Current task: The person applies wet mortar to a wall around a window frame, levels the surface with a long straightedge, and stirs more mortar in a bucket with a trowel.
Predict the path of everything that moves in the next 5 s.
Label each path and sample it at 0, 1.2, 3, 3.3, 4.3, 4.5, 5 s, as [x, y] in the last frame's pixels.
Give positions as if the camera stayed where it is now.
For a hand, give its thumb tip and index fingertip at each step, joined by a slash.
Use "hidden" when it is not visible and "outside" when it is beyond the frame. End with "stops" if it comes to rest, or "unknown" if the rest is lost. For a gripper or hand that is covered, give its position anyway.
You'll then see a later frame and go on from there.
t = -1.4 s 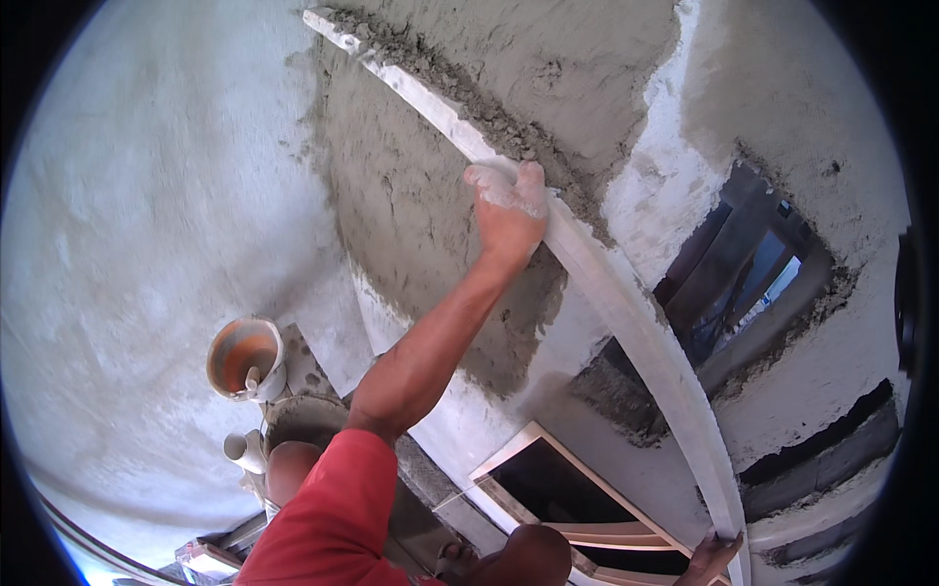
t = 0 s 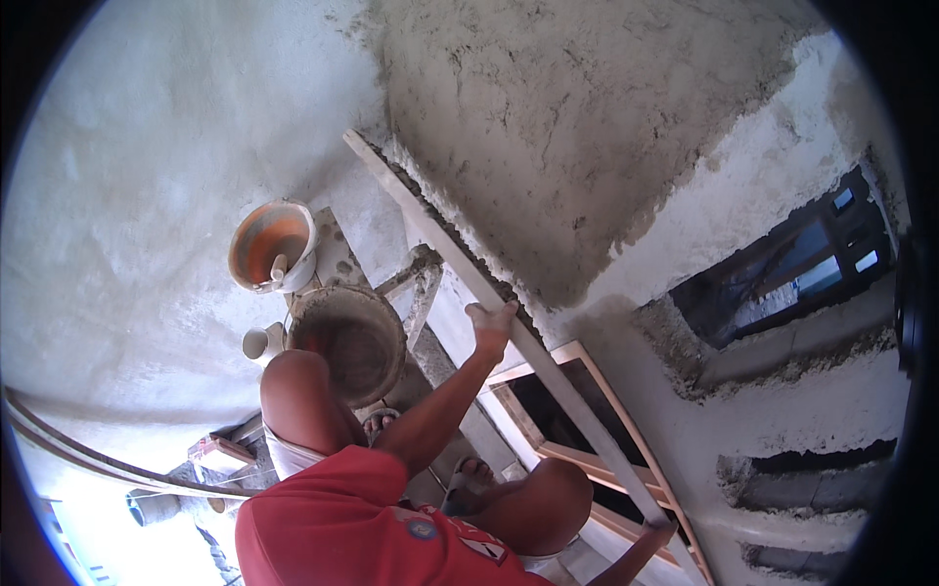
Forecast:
long aluminum straightedge: [549, 375] [600, 411] [672, 323] [655, 351] [660, 330] [685, 314] [707, 293]
left hand: [510, 303]/[493, 299] [499, 278]/[505, 276] [614, 224]/[591, 217] [597, 252]/[578, 243] [602, 228]/[577, 220] [623, 206]/[592, 194] [667, 173]/[628, 161]
right hand: [680, 512]/[673, 504] [689, 526]/[690, 515] [751, 531]/[770, 521] [740, 526]/[757, 520] [750, 523]/[764, 513] [757, 524]/[770, 515] [756, 524]/[769, 520]

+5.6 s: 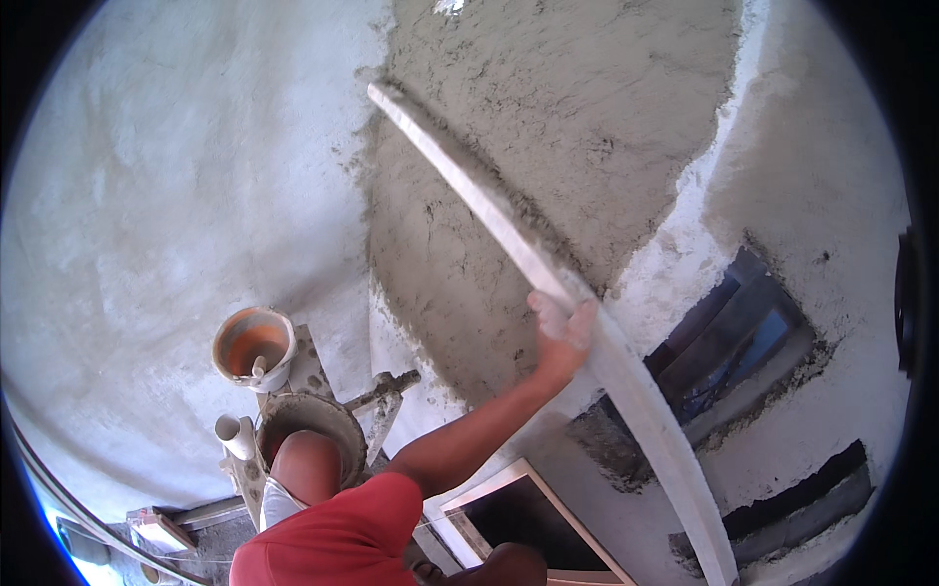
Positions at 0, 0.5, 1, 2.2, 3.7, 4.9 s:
long aluminum straightedge: [637, 404] [706, 332] [695, 381] [769, 284] [627, 433] [595, 459]
left hand: [595, 286]/[567, 283] [639, 197]/[597, 191] [626, 226]/[587, 218] [684, 121]/[635, 105] [545, 341]/[550, 307] [529, 376]/[517, 373]
right hand: outside [749, 573]/[771, 565] [745, 579]/[770, 573] [788, 571]/[809, 560] outside/[747, 585] outside/[737, 579]

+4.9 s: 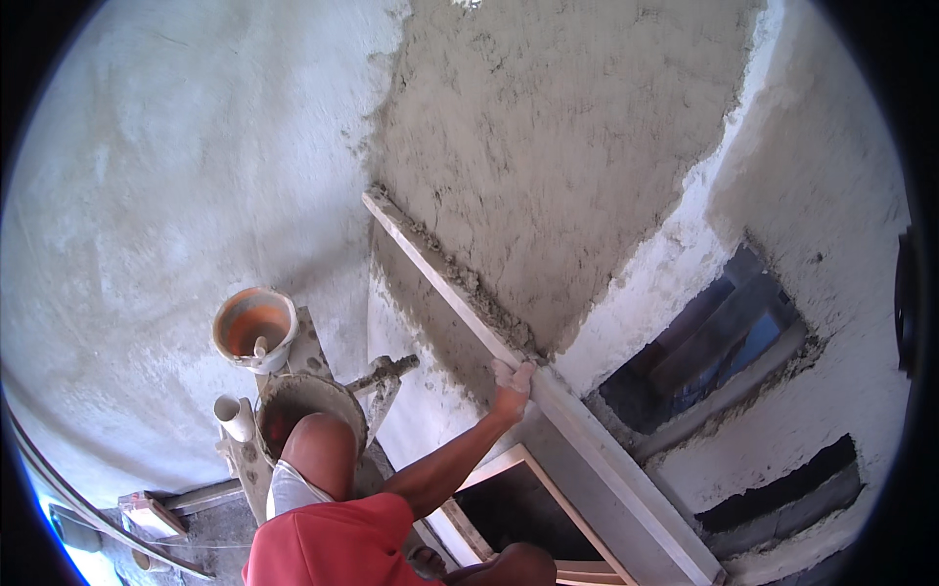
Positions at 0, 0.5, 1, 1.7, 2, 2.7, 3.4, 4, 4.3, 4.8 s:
long aluminum straightedge: [593, 445] [644, 403] [737, 280] [682, 330] [650, 387] [585, 450] [549, 475] [569, 464] [597, 470] [642, 466]
left hand: [532, 361]/[520, 359] [587, 300]/[564, 298] [674, 119]/[642, 125] [621, 198]/[591, 195] [597, 271]/[572, 266] [529, 367]/[516, 362] [496, 412]/[493, 407] [505, 377]/[500, 370] [509, 360]/[505, 355] [527, 318]/[526, 318]
right hand: [710, 583]/[726, 571] [732, 575]/[750, 571] [748, 551]/[775, 543] [721, 564]/[750, 554] [708, 580]/[735, 573] outside/[711, 579] outside/[692, 581] outside/[704, 576] outside/[718, 574] outside/[738, 572]

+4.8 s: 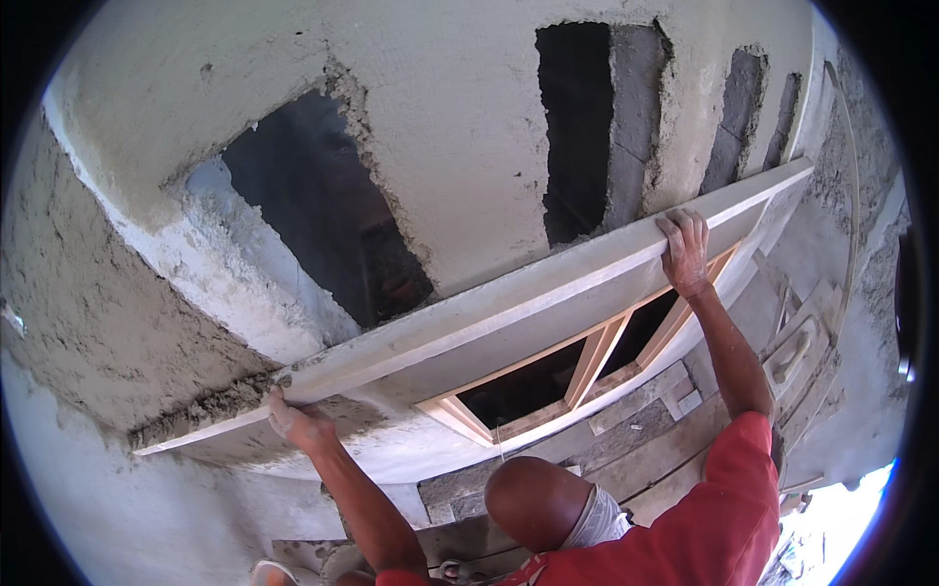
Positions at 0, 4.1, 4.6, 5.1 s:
long aluminum straightedge: [455, 322] [206, 21] outside [271, 27]

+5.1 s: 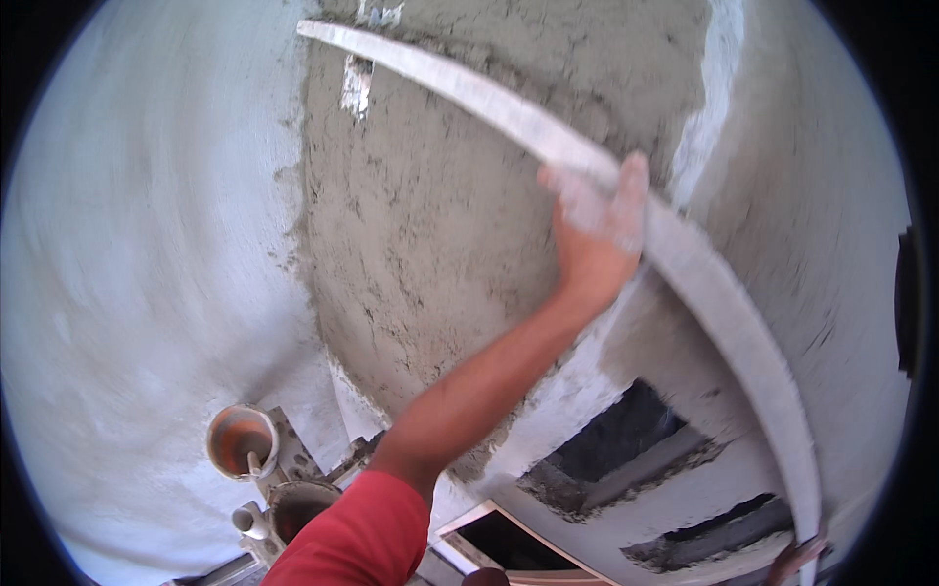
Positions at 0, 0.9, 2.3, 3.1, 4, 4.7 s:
long aluminum straightedge: [722, 311] [665, 423] [702, 356] [737, 306] [771, 214] [739, 289]
left hand: [633, 161]/[581, 169] [584, 241]/[539, 247] [623, 114]/[590, 113] [621, 77]/[589, 94] outside [619, 77]/[583, 97]
right hand: [797, 534]/[815, 527] [788, 556]/[777, 553] [794, 537]/[792, 533] [839, 522]/[825, 528] [848, 506]/[834, 509] [851, 500]/[840, 510]

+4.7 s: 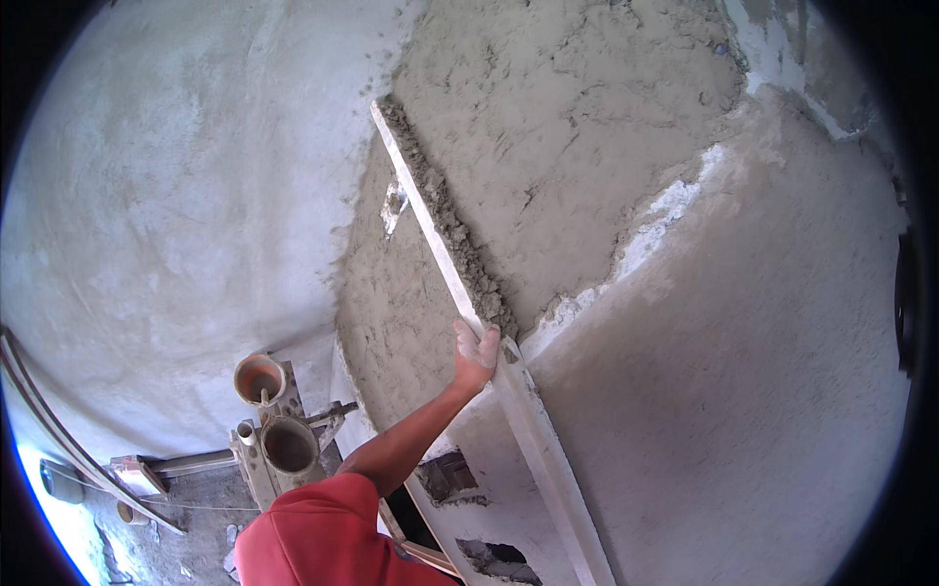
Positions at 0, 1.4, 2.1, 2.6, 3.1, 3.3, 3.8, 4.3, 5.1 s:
long aluminum straightedge: [537, 437] [494, 486] [454, 511] [459, 517] [502, 501] [533, 515] [620, 514] [636, 423] [647, 380]
left hand: [492, 327]/[475, 325] [461, 378]/[453, 371] [428, 431]/[399, 428] [422, 432]/[397, 431] [431, 369]/[441, 375] [430, 342]/[440, 340] [479, 272]/[486, 279] [542, 267]/[538, 259] [571, 248]/[556, 248]

